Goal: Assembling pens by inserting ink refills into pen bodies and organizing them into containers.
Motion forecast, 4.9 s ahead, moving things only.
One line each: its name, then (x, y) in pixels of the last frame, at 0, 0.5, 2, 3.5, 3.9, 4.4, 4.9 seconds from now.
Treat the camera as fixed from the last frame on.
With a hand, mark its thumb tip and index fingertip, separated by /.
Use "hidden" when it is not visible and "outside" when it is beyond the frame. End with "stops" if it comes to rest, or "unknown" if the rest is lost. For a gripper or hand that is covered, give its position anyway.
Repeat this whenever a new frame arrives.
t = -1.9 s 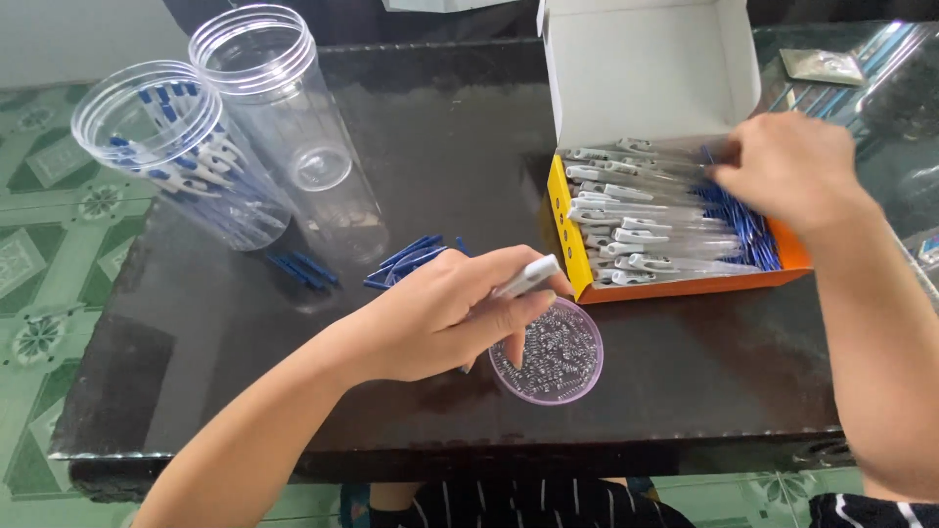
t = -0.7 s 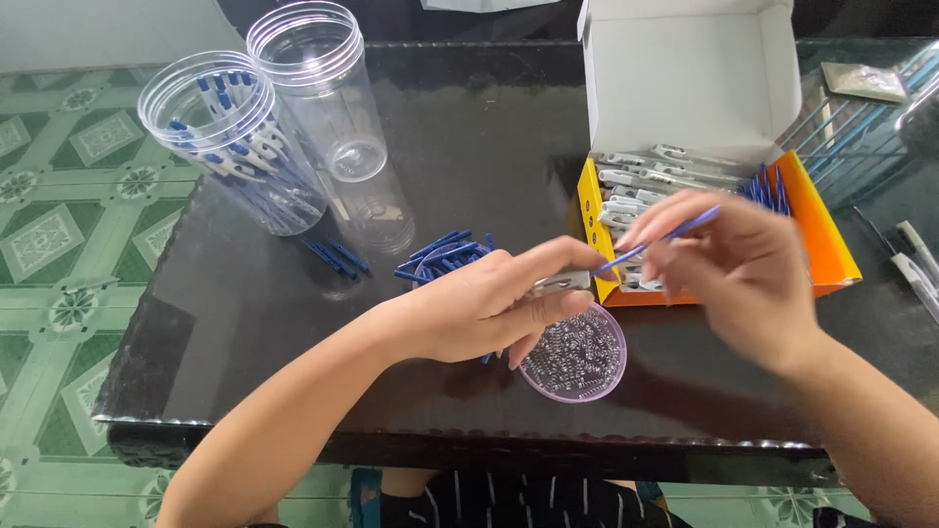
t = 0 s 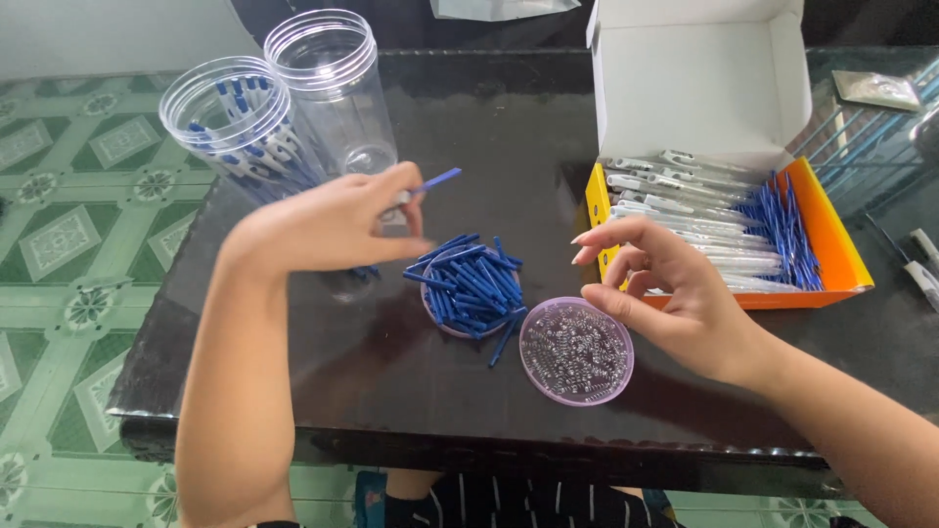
clear pen barrel with white clip: (393, 210) (328, 212) hidden hidden (464, 271) (461, 270) (445, 277)
thin blue ink refill: (436, 180) (360, 201) (591, 274) (598, 258) (581, 259) (579, 260) hidden
blue pen plunger tube: (341, 266) (337, 271) (614, 270) (611, 267) (606, 259) (606, 259) (631, 275)
left hand: (429, 250)/(409, 224) (308, 271)/(335, 236) (569, 276)/(551, 318) (581, 270)/(584, 282) (566, 271)/(587, 261) (566, 273)/(580, 259) (576, 293)/(597, 267)
right hand: (589, 296)/(581, 253) (572, 317)/(555, 280) (609, 292)/(631, 254) (610, 289)/(606, 273) (625, 271)/(604, 250) (634, 266)/(603, 248) (600, 288)/(607, 269)

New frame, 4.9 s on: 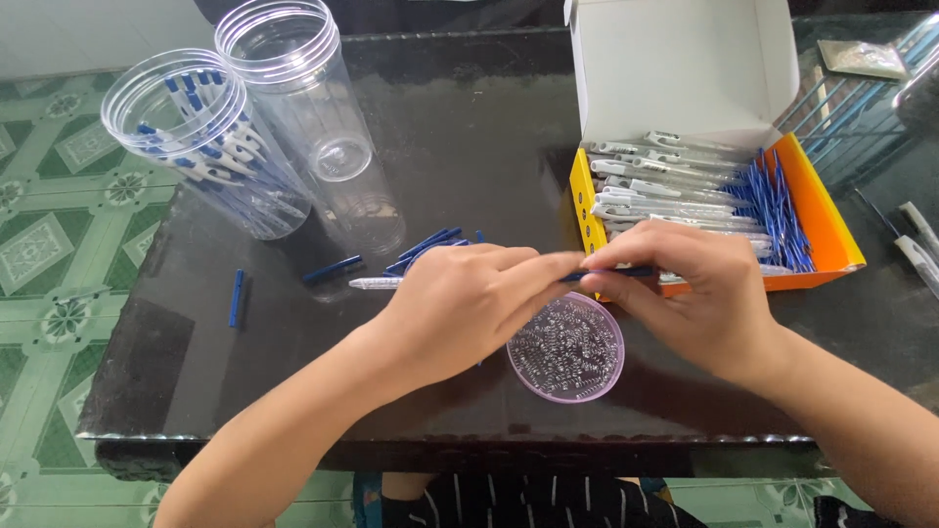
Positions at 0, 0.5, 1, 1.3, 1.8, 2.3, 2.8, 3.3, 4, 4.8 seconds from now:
clear pen barrel with white clip: (418, 282) (410, 274) (513, 309) (558, 270) (76, 59) hidden hidden hidden hidden hidden
blue pen plunger tube: (613, 273) (577, 249) (574, 307) (629, 268) hidden hidden hidden hidden hidden hidden
blue pen plunger tube: (236, 298) (236, 298) (236, 298) (236, 298) (236, 298) (236, 298) (316, 271) (388, 247) (383, 257) (377, 270)
clear pen barrel with white clip: hidden hidden hidden hidden hidden hidden hidden (669, 221) (640, 302) (530, 291)
left hand: (557, 292)/(578, 263) (544, 274)/(554, 234) (585, 331)/(595, 195) (535, 285)/(582, 246) (97, 37)/outside (223, 309)/(156, 295) (274, 312)/(258, 312) (352, 242)/(358, 247) (562, 358)/(576, 226) (532, 306)/(527, 294)
right hand: (583, 285)/(590, 265) (623, 252)/(610, 229) (587, 314)/(572, 298) (629, 273)/(626, 255) (604, 281)/(599, 245) (704, 215)/(694, 188) (666, 236)/(666, 216) (651, 230)/(650, 225) (681, 306)/(686, 297) (545, 336)/(559, 338)

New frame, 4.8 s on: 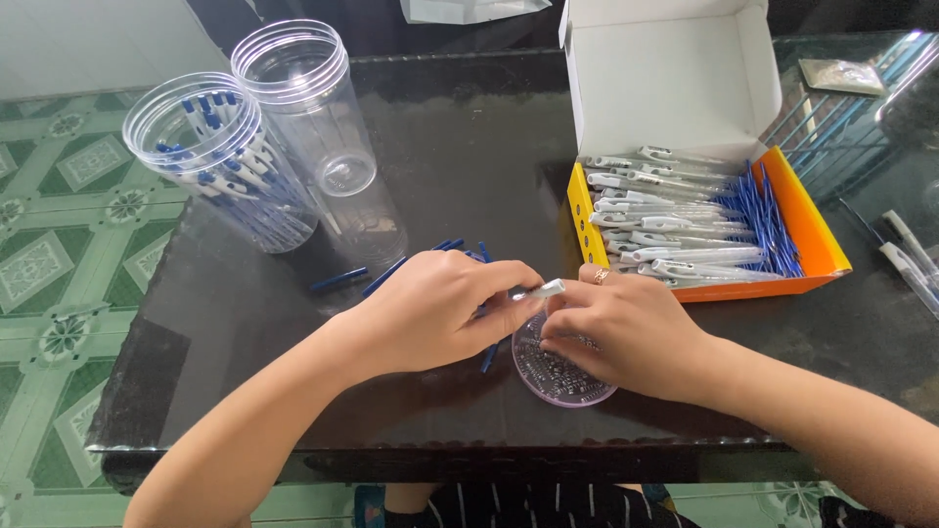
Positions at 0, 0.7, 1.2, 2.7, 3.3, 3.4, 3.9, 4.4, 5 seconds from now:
clear pen barrel with white clip: (531, 293) (518, 304) (531, 312) (535, 309) (546, 311) (547, 311) (529, 302) (476, 260) (501, 269)
thin blue ink refill: hidden hidden hidden (766, 151) (656, 247) (658, 240) (602, 278) (525, 238) (554, 244)
left hand: (534, 307)/(528, 297) (520, 326)/(529, 297) (540, 339)/(541, 312) (540, 332)/(541, 312) (551, 334)/(554, 311) (550, 334)/(554, 311) (542, 314)/(570, 310) (492, 309)/(491, 277) (532, 305)/(520, 272)
right hand: (545, 339)/(559, 341) (578, 302)/(582, 303) (575, 311)/(568, 298) (753, 167)/(775, 183) (658, 244)/(661, 240) (665, 233)/(668, 233) (589, 308)/(582, 282) (544, 327)/(550, 316) (545, 327)/(556, 313)

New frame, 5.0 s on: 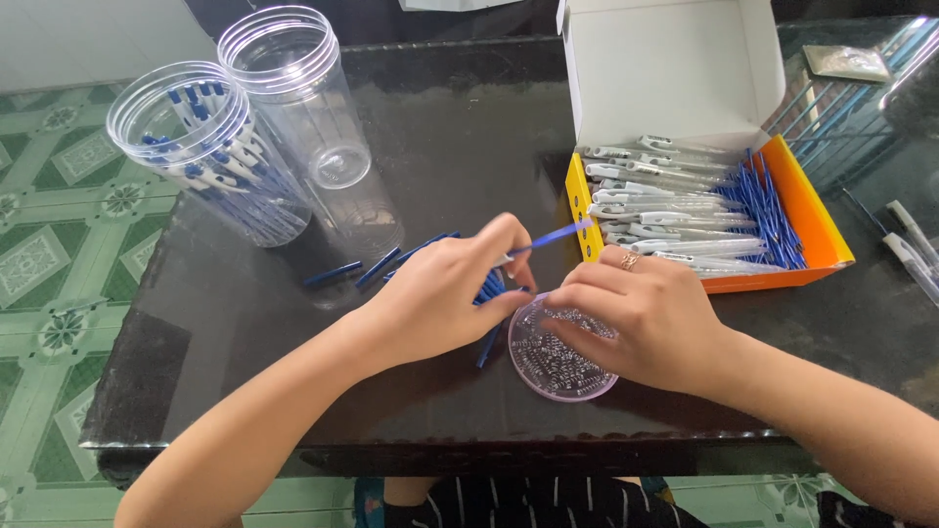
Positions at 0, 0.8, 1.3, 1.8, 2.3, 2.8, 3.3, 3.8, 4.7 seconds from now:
clear pen barrel with white clip: (496, 263) (428, 291) (429, 301) (438, 298) (440, 281) (433, 277) (433, 278) (430, 277) (457, 307)
thin blue ink refill: (550, 238) hidden hidden hidden (559, 269) hidden hidden hidden hidden
blue pen plunger tube: (530, 293) (579, 264) (564, 290) (565, 282) (593, 241) (586, 250) (589, 268) (588, 258) hidden
left hand: (528, 299)/(515, 266) (509, 287)/(516, 273) (517, 305)/(502, 311) (508, 303)/(528, 293) (521, 274)/(550, 259) (516, 262)/(540, 251) (524, 270)/(538, 258) (521, 266)/(534, 250) (544, 304)/(579, 281)
right hand: (541, 322)/(552, 308) (576, 276)/(562, 270) (557, 293)/(549, 296) (559, 286)/(550, 291) (591, 250)/(592, 235) (592, 256)/(573, 251) (590, 290)/(607, 269) (619, 271)/(599, 243) (570, 318)/(565, 302)

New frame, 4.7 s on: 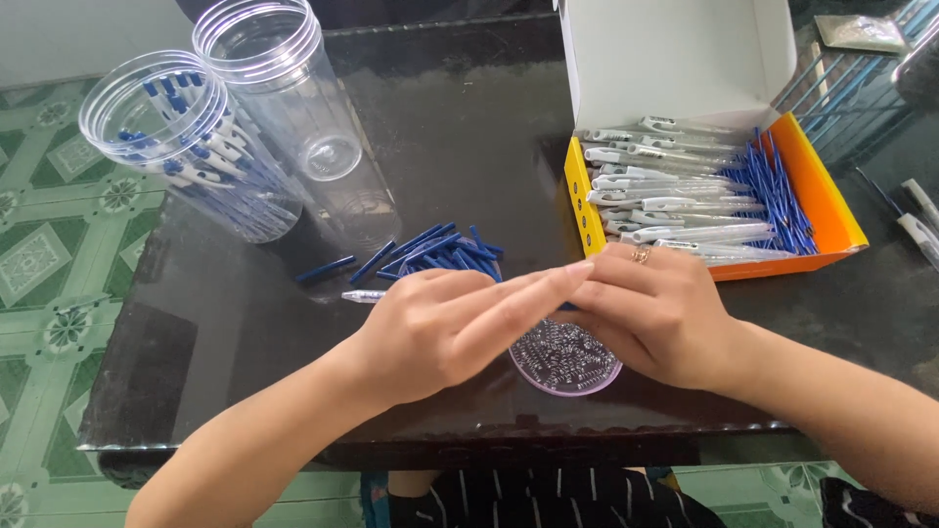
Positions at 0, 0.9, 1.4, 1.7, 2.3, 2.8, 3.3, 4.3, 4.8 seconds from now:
clear pen barrel with white clip: (448, 302) (525, 261) (528, 265) (18, 110) hidden hidden hidden hidden hidden
clear pen barrel with white clip: hidden hidden hidden hidden hidden hidden (681, 132) (471, 226) (505, 277)
left hand: (537, 298)/(573, 273) (518, 266)/(516, 235) (520, 270)/(521, 233) (123, 68)/(32, 60) (139, 21)/(126, 20) (447, 188)/(433, 192) (460, 202)/(447, 206) (487, 234)/(467, 232) (517, 288)/(498, 278)
right hand: (566, 310)/(561, 293) (596, 269)/(580, 239) (587, 278)/(581, 243) (608, 284)/(616, 204) (772, 155)/(789, 153) (692, 191)/(696, 184) (696, 156)/(700, 149) (554, 359)/(559, 344) (569, 317)/(572, 323)

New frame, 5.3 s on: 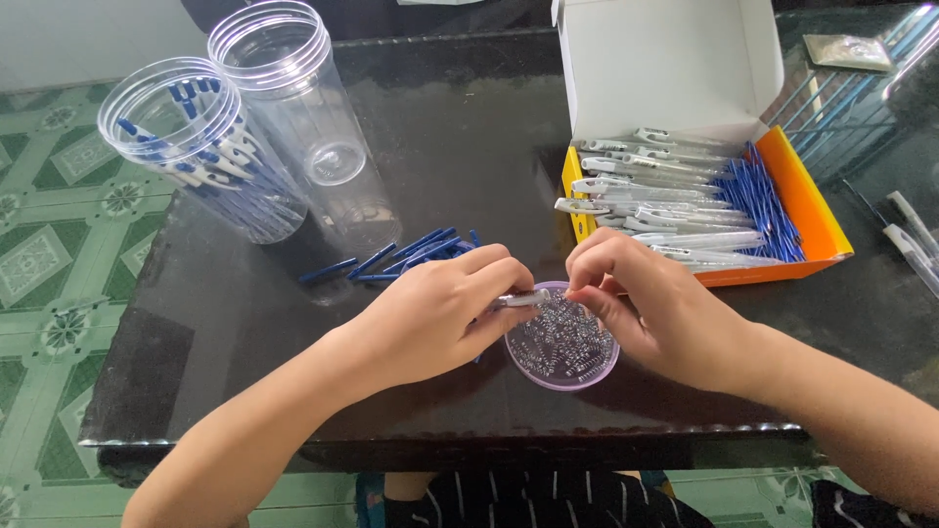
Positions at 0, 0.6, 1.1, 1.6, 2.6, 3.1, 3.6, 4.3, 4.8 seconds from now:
clear pen barrel with white clip: (516, 299) (519, 302) (504, 272) (510, 291) (527, 287) (379, 205) (333, 221) (445, 275) (464, 288)
thin blue ink refill: hidden hidden hidden (779, 99) (606, 272) (420, 184) (361, 201) (503, 226) (534, 260)
blue pen plunger tube: (327, 270) (327, 270) (327, 270) (327, 270) (327, 270) (332, 266) (337, 264) (504, 309) (574, 256)
left hand: (531, 310)/(520, 297) (537, 318)/(532, 303) (524, 292)/(531, 264) (526, 306)/(537, 284) (524, 301)/(565, 269) (403, 228)/(401, 212) (300, 264)/(338, 226) (486, 324)/(480, 287) (510, 272)/(491, 316)
right hand: (581, 297)/(580, 291) (572, 324)/(561, 308) (738, 180)/(760, 191) (774, 99)/(785, 110) (597, 285)/(581, 271) (574, 296)/(556, 218) (571, 303)/(545, 234) (539, 344)/(525, 277) (606, 261)/(589, 247)

